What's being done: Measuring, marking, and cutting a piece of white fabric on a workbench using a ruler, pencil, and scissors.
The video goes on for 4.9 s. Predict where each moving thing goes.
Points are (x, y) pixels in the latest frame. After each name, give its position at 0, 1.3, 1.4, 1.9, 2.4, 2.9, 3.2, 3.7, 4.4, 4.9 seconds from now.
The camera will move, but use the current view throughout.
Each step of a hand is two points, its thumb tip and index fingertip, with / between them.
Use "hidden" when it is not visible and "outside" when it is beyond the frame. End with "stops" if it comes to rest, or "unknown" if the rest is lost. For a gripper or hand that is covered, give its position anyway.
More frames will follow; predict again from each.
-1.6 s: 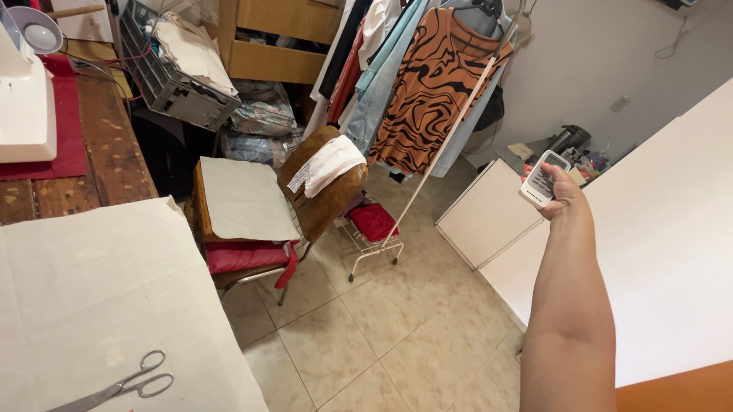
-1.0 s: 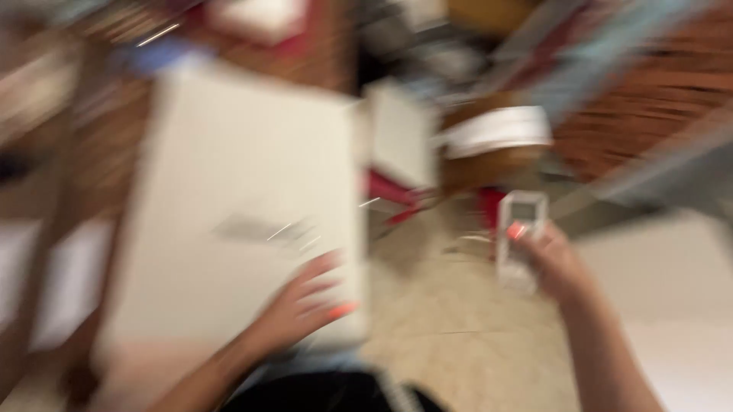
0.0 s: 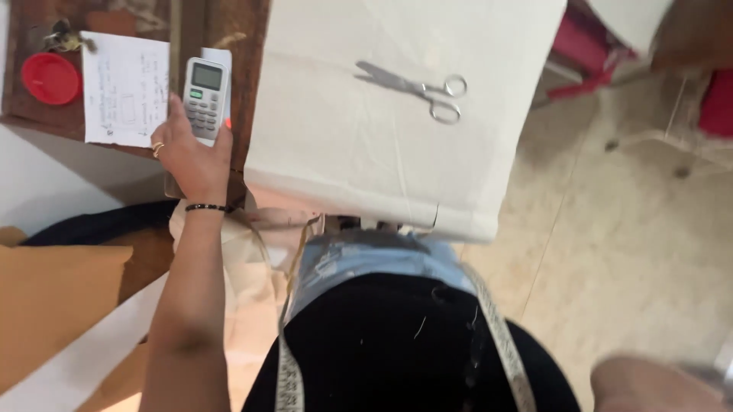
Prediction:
metal scissors: (417, 89) (508, 190) (492, 204) (461, 215) (455, 194) (454, 196) (453, 199) (454, 194) (456, 206) (456, 203)
large white fabric piece: (395, 114) (395, 114) (395, 114) (420, 3) outside outside (392, 3) (394, 19) (398, 21) (406, 14)
left hand: (222, 126)/(168, 96) (424, 226)/(443, 187) (418, 214)/(435, 198) (425, 209)/(434, 204) (428, 210)/(434, 205) (426, 206)/(431, 203) (427, 207)/(432, 202) (422, 216)/(431, 211) (422, 219)/(432, 214) (427, 221)/(434, 217)
right hand: (617, 275)/(621, 255) (526, 212)/(484, 227) (517, 228)/(471, 252) (468, 237)/(455, 265) (449, 217)/(431, 219) (449, 219)/(432, 223) (452, 223)/(430, 226) (442, 215)/(428, 227) (441, 233)/(433, 245) (446, 228)/(436, 242)

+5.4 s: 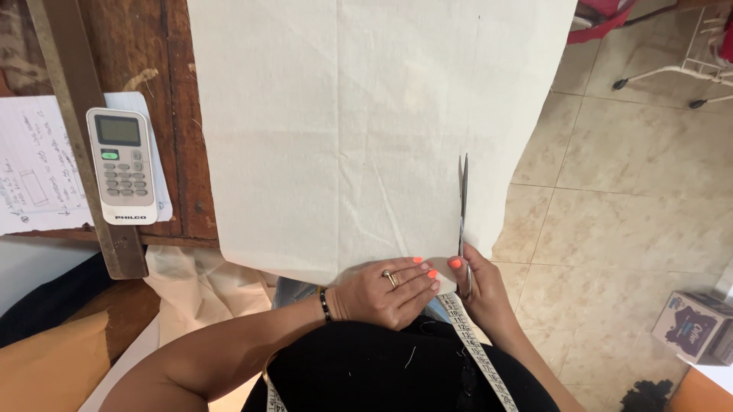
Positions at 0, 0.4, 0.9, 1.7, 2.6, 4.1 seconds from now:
metal scissors: (463, 227) (461, 227) (463, 203) (463, 189) (461, 176) (461, 144)
left hand: (429, 292)/(438, 284) (430, 291)/(437, 284) (429, 297)/(435, 290) (428, 307)/(429, 301) (433, 311)/(420, 315) (426, 301)/(419, 311)
right hand: (453, 256)/(435, 251) (451, 255)/(448, 272) (453, 234)/(450, 253) (453, 219)/(464, 246) (453, 203)/(454, 229) (455, 166)/(461, 197)

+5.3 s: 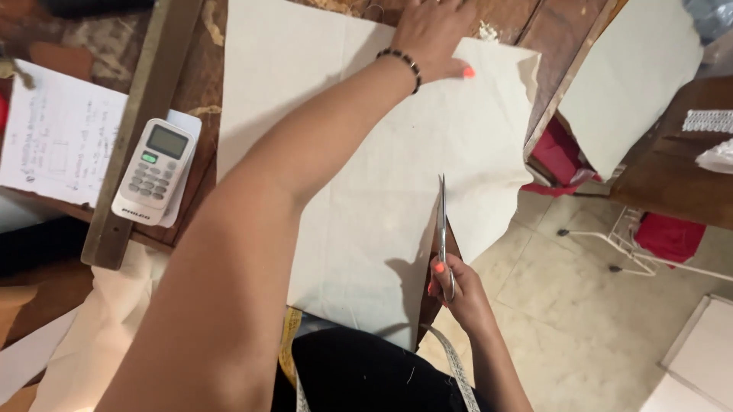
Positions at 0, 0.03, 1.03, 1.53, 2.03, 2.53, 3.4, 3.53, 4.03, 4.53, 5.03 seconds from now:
metal scissors: (443, 237) (443, 238) (447, 226) (450, 202) (454, 183) (455, 177) (529, 230) (527, 237) (531, 214) (535, 216) (519, 202)
large white fabric piece: (372, 172) (372, 173) (383, 159) (379, 152) (378, 151) (373, 164) (361, 208) (354, 201) (368, 186) (380, 199) (384, 206)
left hand: (465, 81)/(467, 16) (466, 85)/(472, 11) (522, 8)/(504, 13) (516, 1)/(476, 6) outside/(471, 9) (500, 14)/(469, 20) (347, 216)/(344, 156) (339, 195)/(335, 133) (486, 202)/(478, 191) (479, 200)/(475, 200) (484, 200)/(483, 203)
right hand: (435, 263)/(431, 279) (435, 263)/(430, 278) (430, 257)/(430, 270) (434, 232)/(433, 248) (437, 214)/(440, 235) (445, 208)/(441, 223) (531, 261)/(538, 273) (538, 275)/(540, 278) (557, 249)/(554, 244) (565, 242)/(567, 254) (532, 237)/(537, 243)

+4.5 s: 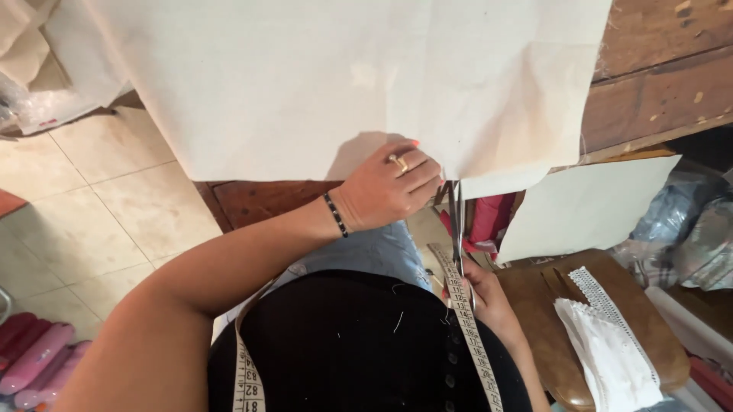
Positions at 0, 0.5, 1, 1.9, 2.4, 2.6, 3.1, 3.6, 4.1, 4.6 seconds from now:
metal scissors: (456, 238) (457, 216) (455, 212) (457, 210) (455, 208) (454, 206) (455, 203) (453, 191) stops
large white fabric piece: (355, 86) (352, 98) (351, 101) (352, 95) (352, 90) (347, 86) (345, 78) (340, 74) stops
left hand: (440, 179)/(435, 177) (442, 183)/(438, 185) (445, 182)/(436, 189) (446, 182)/(435, 187) (446, 181)/(436, 185) (446, 181)/(442, 181) (425, 167)/(422, 166) (426, 184)/(422, 186) stops
right hand: (458, 277)/(447, 286) (437, 252)/(435, 260) (431, 250)/(432, 250) (429, 243)/(434, 254) (429, 240)/(434, 252) (432, 246)/(437, 259) (441, 239)/(436, 249) (439, 220)/(435, 229) (441, 210)/(434, 222) (439, 212)/(435, 233)

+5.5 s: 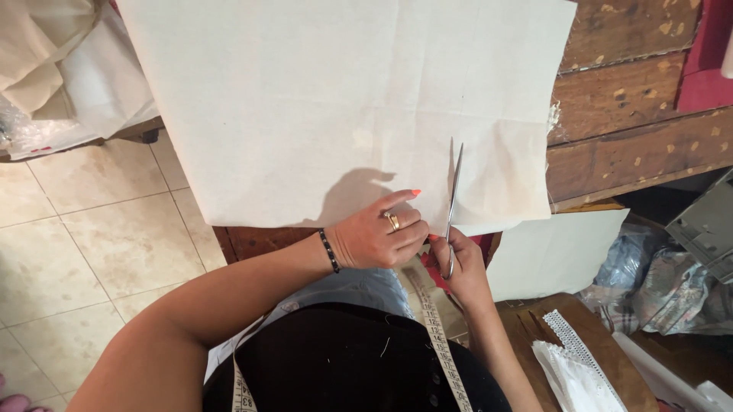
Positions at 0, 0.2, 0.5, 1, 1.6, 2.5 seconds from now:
metal scissors: (451, 211) (451, 211) (449, 211) (452, 201) (454, 195) (460, 177)
large white fabric piece: (353, 112) (351, 109) (348, 107) (347, 104) stops
right hand: (432, 233)/(430, 256) (432, 232)/(430, 257) (431, 232)/(428, 259) (433, 212)/(430, 238) (435, 210)/(435, 236) (446, 190)/(444, 216)

